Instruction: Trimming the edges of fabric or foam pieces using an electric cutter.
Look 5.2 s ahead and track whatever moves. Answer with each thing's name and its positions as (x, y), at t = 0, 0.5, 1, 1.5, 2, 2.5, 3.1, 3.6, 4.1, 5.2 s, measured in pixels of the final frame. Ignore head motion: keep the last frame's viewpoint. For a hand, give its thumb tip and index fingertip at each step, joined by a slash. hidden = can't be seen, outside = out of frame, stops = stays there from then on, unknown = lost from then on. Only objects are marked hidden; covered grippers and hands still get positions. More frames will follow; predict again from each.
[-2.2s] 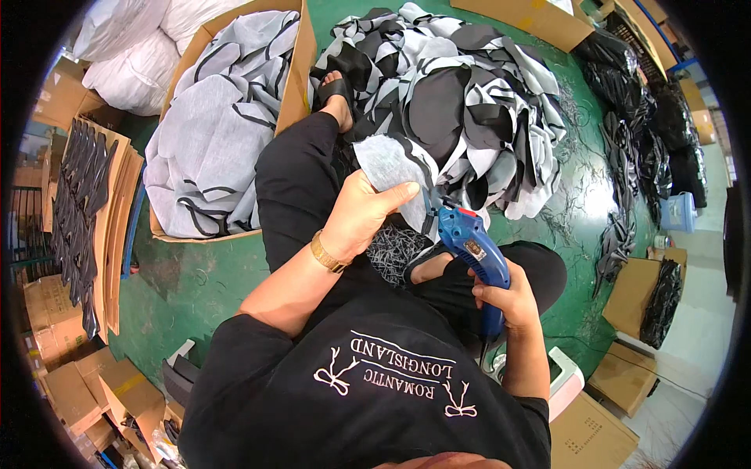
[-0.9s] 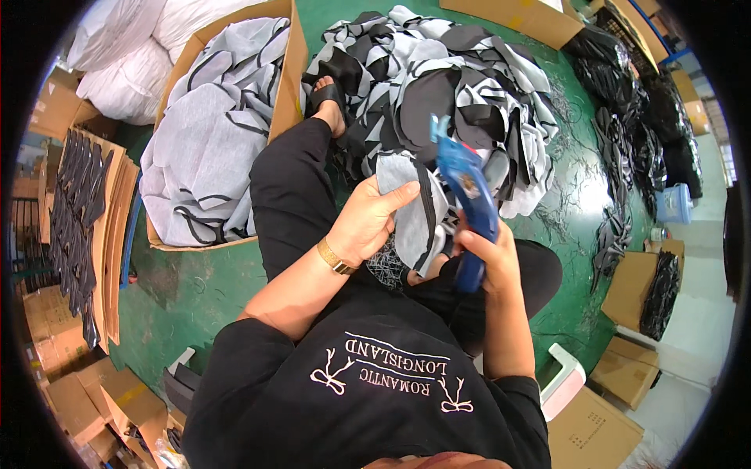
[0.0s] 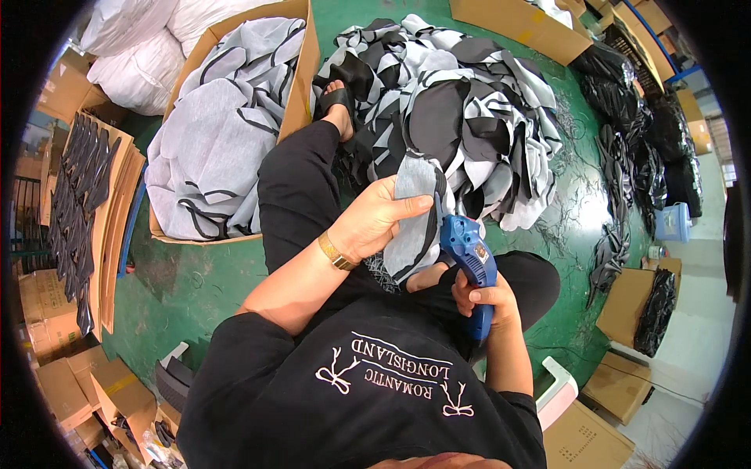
blue electric cutter: (474, 257) (485, 249) (474, 266) (483, 241) (474, 258) (474, 256) (475, 257) (476, 256) (476, 261) (472, 211)
gray fabric piece with black trim: (418, 215) (415, 193) (419, 223) (420, 203) (413, 201) (413, 207) (410, 203) (406, 208) (403, 219) (423, 213)
left hand: (427, 200)/(438, 183) (425, 191)/(429, 180) (429, 202)/(436, 182) (430, 206)/(437, 187) (417, 188)/(423, 180) (418, 196)/(421, 186) (416, 194)/(418, 183) (415, 205)/(417, 193) (396, 229)/(404, 221) (404, 185)/(423, 188)
right hand: (474, 299)/(464, 285) (485, 292)/(474, 279) (474, 306)/(464, 291) (481, 283)/(471, 269) (469, 293)/(471, 273) (468, 294)/(468, 275) (468, 294)/(467, 275) (470, 293)/(470, 272) (477, 298)/(471, 277) (460, 255)/(470, 232)

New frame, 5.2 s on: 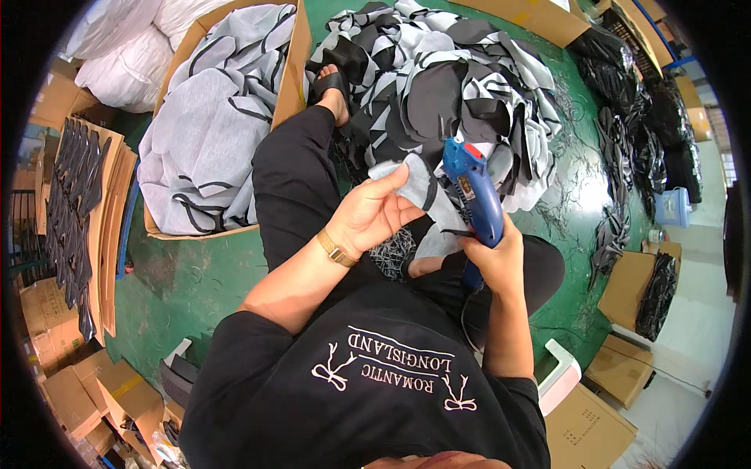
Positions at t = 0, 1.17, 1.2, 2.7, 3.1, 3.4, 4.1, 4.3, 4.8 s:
blue electric cutter: (476, 193) (484, 235) (484, 235) (481, 250) (479, 244) (494, 192) (491, 233) (484, 244) (481, 238)
gray fabric piece with black trim: (426, 197) (398, 163) (398, 164) (421, 175) (422, 178) (432, 182) (423, 191) (416, 181) (413, 196)
left hand: (405, 169)/(425, 171) (424, 180)/(426, 171) (423, 180)/(425, 171) (428, 188)/(440, 169) (431, 200)/(440, 176) (446, 212)/(455, 190) (421, 180)/(427, 172) (419, 179)/(424, 170) (418, 188)/(421, 182)
right hand: (465, 240)/(474, 216) (480, 277)/(477, 257) (482, 278)/(479, 257) (484, 291)/(473, 277) (480, 284)/(467, 272) (486, 232)/(481, 216) (486, 269)/(485, 250) (481, 281)/(480, 261) (480, 278)/(476, 259)

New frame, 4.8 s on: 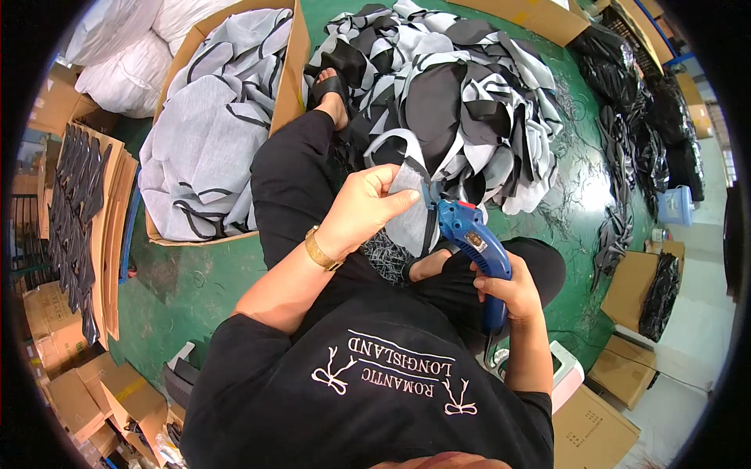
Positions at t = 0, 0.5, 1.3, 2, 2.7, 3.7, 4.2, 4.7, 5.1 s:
blue electric cutter: (480, 243) (478, 242) (475, 251) (502, 219) (540, 186) (491, 183) (468, 192) (476, 194) (487, 240)
gray fabric piece with black trim: (411, 202) (401, 227) (401, 206) (364, 156) (202, 136) stops
gray fabric piece with black trim: hidden hidden hidden hidden hidden (473, 257) (440, 212) (404, 178) (385, 156)
left hand: (416, 194)/(419, 187) (410, 218)/(419, 207) (407, 186)/(416, 183) (298, 132)/(303, 131) (405, 161)/(408, 156) (473, 254)/(474, 253) (416, 201)/(423, 208) (412, 175)/(423, 171) (409, 172)/(409, 160)
right hand: (479, 283)/(476, 264) (480, 284)/(474, 267) (473, 289)/(471, 267) (496, 260)/(491, 241) (532, 216)/(522, 201) (484, 215)/(478, 198) (460, 243)/(462, 207) (462, 237)/(470, 209) (477, 277)/(482, 256)

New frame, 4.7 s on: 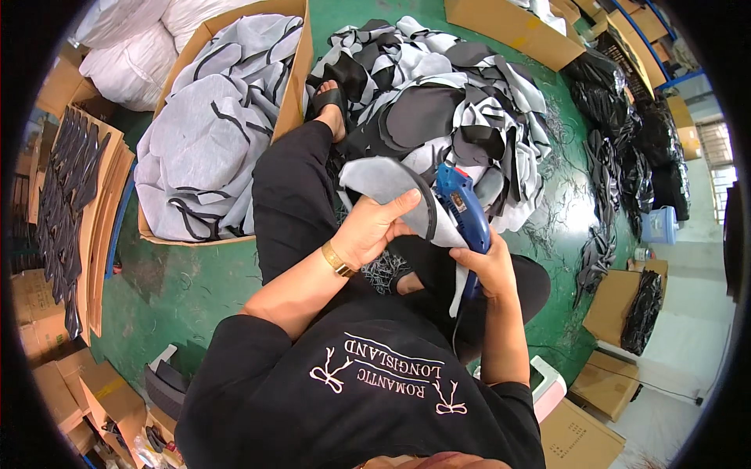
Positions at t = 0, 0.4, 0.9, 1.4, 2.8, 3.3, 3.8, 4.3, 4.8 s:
blue electric cutter: (467, 211) (477, 254) (467, 258) (470, 257) (487, 241) (467, 264) (492, 239) (485, 246) (487, 256)
gray fabric piece with black trim: (401, 193) (385, 171) (397, 175) (392, 175) (411, 207) (418, 225) (427, 215) (422, 217) (420, 214)
left hand: (411, 191)/(420, 187) (407, 187)/(407, 176) (417, 192)/(413, 177) (419, 201)/(415, 188) (420, 184)/(423, 170) (423, 199)/(436, 180) (429, 192)/(443, 187) (426, 208)/(436, 195) (428, 198)/(432, 187)
right hand: (453, 251)/(461, 225) (467, 289)/(472, 269) (458, 296)/(462, 276) (461, 293)/(464, 273) (485, 277)/(474, 263) (470, 304)/(456, 290) (486, 281)/(474, 264) (476, 284)/(472, 266) (474, 294)/(474, 275)

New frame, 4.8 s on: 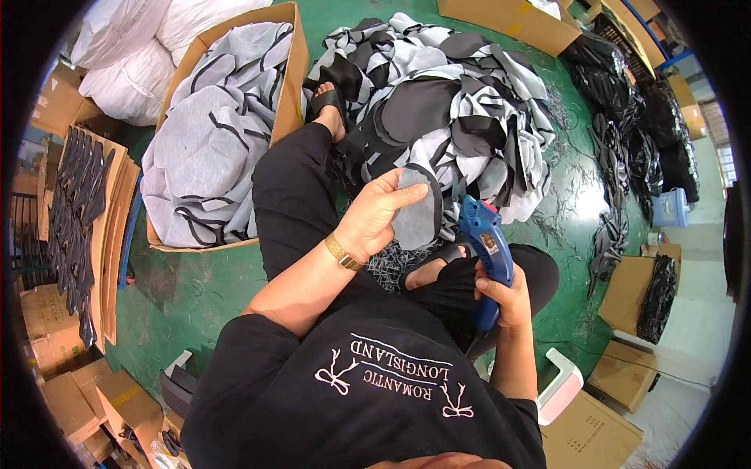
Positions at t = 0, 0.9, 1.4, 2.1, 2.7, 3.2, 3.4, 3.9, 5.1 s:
blue electric cutter: (489, 246) (480, 255) (481, 252) (461, 193) (472, 260) (473, 243) (465, 199) (459, 211) (479, 251)
gray fabric piece with black trim: (417, 206) (412, 206) (410, 219) (423, 239) (406, 223) (410, 225) (423, 235) (423, 224) (400, 186)
left hand: (423, 189)/(427, 179) (422, 205)/(425, 191) (412, 227)/(419, 218) (429, 231)/(436, 214) (406, 226)/(420, 207) (405, 234)/(420, 211) (423, 240)/(432, 207) (418, 185)/(437, 191) (412, 205)/(423, 188)
right hand: (478, 286)/(478, 267) (476, 293)/(475, 272) (482, 292)/(478, 270) (446, 234)/(456, 213) (473, 300)/(471, 276) (467, 281)/(466, 262) (448, 242)/(458, 222) (450, 262)/(452, 228) (473, 292)/(471, 276)

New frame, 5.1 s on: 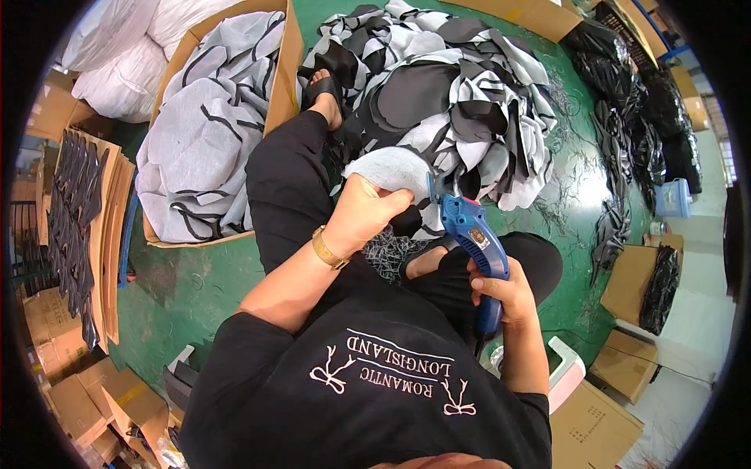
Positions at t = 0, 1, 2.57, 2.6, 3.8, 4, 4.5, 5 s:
blue electric cutter: (480, 240) (461, 172) (489, 192) (481, 183) (468, 244) (469, 244) (471, 244) (485, 207)
gray fabric piece with black trim: (397, 174) (427, 198) (429, 192) (431, 196) (399, 200) (401, 206) (400, 223) (401, 218)
left hand: (410, 193)/(420, 175) (434, 221)/(444, 207) (438, 216)/(447, 194) (441, 221)/(450, 198) (404, 192)/(403, 182) (407, 196)/(407, 185) (406, 216)/(406, 208) (401, 212)/(410, 202)
right hand: (475, 283)/(473, 266) (443, 220)/(457, 197) (480, 238)/(473, 220) (472, 229)/(470, 210) (468, 283)/(465, 263) (469, 283)/(466, 263) (474, 283)/(469, 265) (478, 246)/(472, 229)

